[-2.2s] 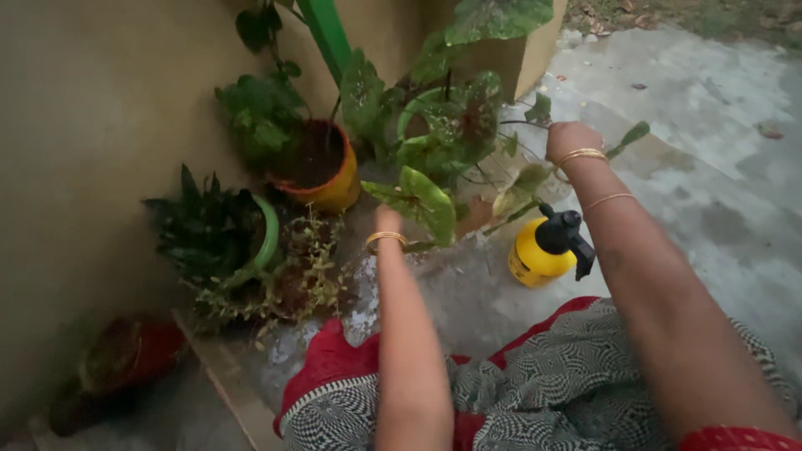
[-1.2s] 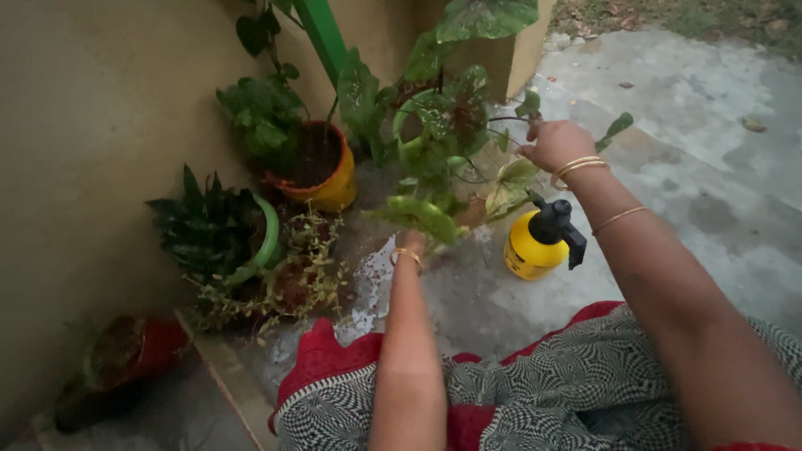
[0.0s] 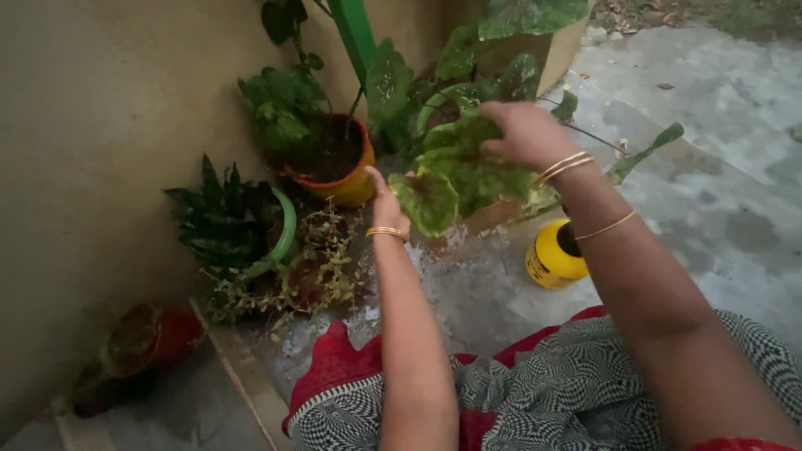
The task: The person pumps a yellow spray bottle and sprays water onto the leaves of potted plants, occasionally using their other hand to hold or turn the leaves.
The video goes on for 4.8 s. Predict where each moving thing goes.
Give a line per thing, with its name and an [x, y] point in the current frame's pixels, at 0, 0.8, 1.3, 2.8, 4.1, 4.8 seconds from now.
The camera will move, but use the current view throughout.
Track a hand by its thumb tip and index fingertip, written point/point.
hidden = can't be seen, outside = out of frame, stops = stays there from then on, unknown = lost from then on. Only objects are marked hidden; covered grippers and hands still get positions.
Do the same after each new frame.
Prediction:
broad-leaved caladium in green pot: [457, 132] [489, 118] [485, 115] [479, 115] [478, 119] [481, 128]
left hand: [366, 170]/[412, 172] [451, 43]/[457, 48] [511, 73]/[494, 107] [478, 98]/[452, 81] [424, 79]/[425, 80] [400, 71]/[395, 70]
right hand: [487, 149]/[479, 115] [531, 130]/[532, 97] [531, 148]/[527, 118] [529, 32]/[543, 30] [520, 88]/[526, 90] [553, 93]/[554, 95]

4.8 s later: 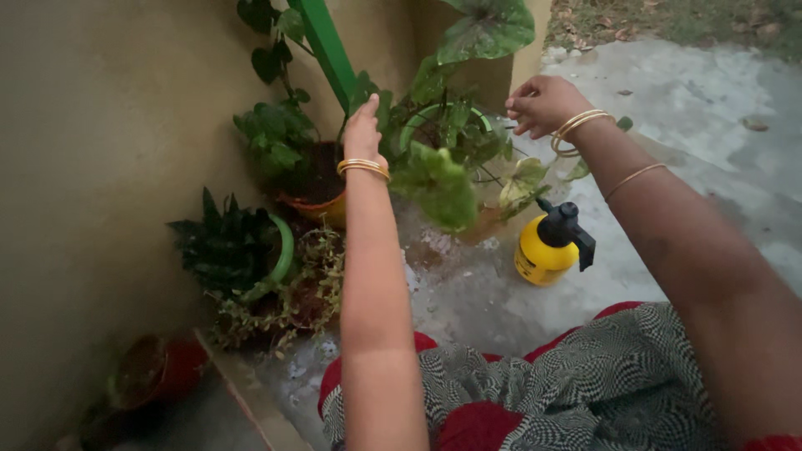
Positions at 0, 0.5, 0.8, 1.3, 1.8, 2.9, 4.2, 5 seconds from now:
left hand: [375, 97]/[371, 99] [371, 83]/[366, 91] [380, 85]/[378, 89] [409, 92]/[408, 98] [420, 96]/[417, 106] [426, 99]/[408, 89] [426, 136]/[405, 101] [391, 114]/[369, 110]
right hand: [511, 102]/[512, 104] [567, 111]/[575, 105] [581, 156]/[589, 132] [569, 165]/[565, 148] [597, 132]/[558, 119] [459, 96]/[455, 88] [526, 60]/[524, 56] [486, 86]/[508, 62]

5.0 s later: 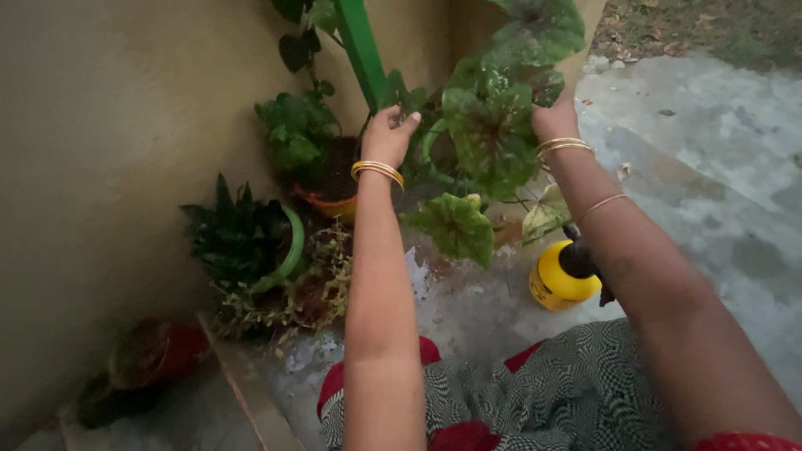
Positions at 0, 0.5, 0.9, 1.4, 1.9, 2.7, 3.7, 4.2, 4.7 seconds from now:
broad-leaved caladium in green pot: [470, 148] [476, 151] [477, 161] [471, 154] [473, 148] [491, 135] [485, 135] stops
left hand: [417, 115]/[395, 108] [403, 118]/[378, 109] [414, 138]/[392, 130] [406, 185]/[418, 212] [394, 156]/[448, 158] [440, 115]/[440, 108] [437, 132]/[435, 134] [453, 103]/[469, 113] [482, 130]/[480, 113]
right hand: [521, 95]/[547, 71] [569, 82]/[617, 63] [530, 118]/[551, 95] [501, 163]/[521, 113] [522, 97]/[543, 56] [605, 135]/[593, 130] [529, 152]/[528, 136] [502, 158]/[504, 141] [509, 157]/[500, 140]

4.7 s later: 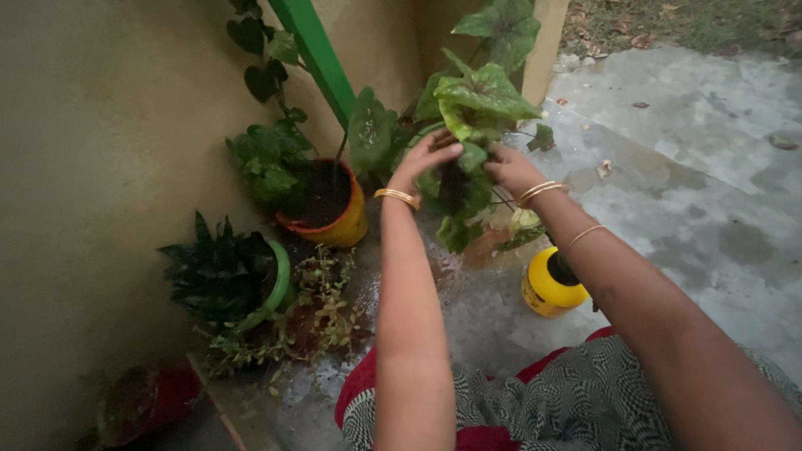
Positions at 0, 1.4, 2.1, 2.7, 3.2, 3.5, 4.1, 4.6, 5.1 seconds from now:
yellow spray bottle: [555, 282] [555, 282] [555, 282] [555, 282] [555, 282] [555, 282] [555, 282] [559, 284] [648, 250]
left hand: [455, 147]/[452, 128] [424, 132]/[429, 131] [389, 135]/[386, 130] [471, 198]/[463, 177] [508, 201]/[505, 184] [528, 210]/[518, 201] outside unknown
right hand: [486, 169]/[476, 153] [502, 163]/[508, 144] [501, 162]/[518, 128] [527, 188]/[532, 165] [556, 189]/[552, 169] [561, 188]/[571, 186] [584, 259]/[620, 265] [574, 268]/[588, 282] [656, 185]/[680, 212]

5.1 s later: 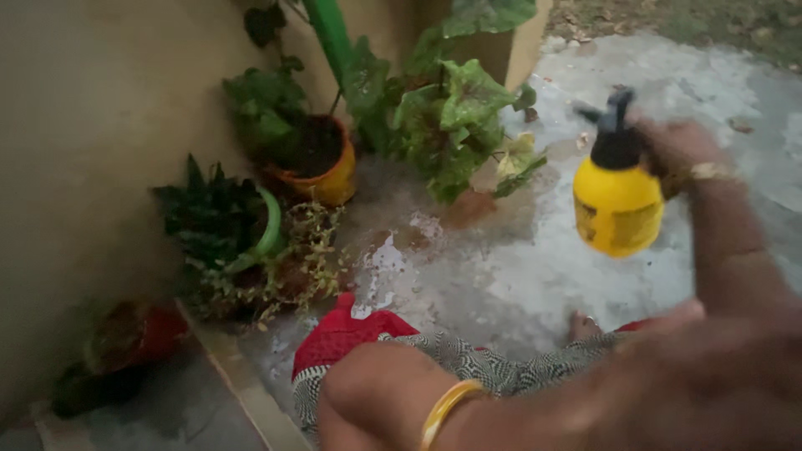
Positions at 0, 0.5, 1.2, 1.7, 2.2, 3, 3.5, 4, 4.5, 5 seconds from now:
yellow spray bottle: [618, 190] [602, 139] [573, 145] [554, 154] [435, 218] [587, 183] [566, 174] stops
broad-leaved caladium in green pot: [449, 115] [449, 115] [449, 115] [449, 115] [449, 115] [449, 115] [449, 115] [445, 106] [433, 111] [425, 120]
left hand: outside [537, 141]/[545, 140] [524, 163]/[550, 167] [482, 184]/[519, 181] [404, 219]/[427, 213] [474, 208]/[480, 212] [474, 173]/[482, 174] [473, 152]/[480, 154] [405, 156]/[414, 152] [427, 193]/[430, 193]
right hand: [628, 132]/[648, 159] [660, 44]/[649, 69] [607, 67]/[604, 103] [610, 81]/[586, 102] [459, 172]/[452, 196] [621, 121]/[617, 144] [572, 158]/[572, 168] [572, 170]/[594, 174] [580, 135]/[609, 117] [468, 154]/[473, 153]

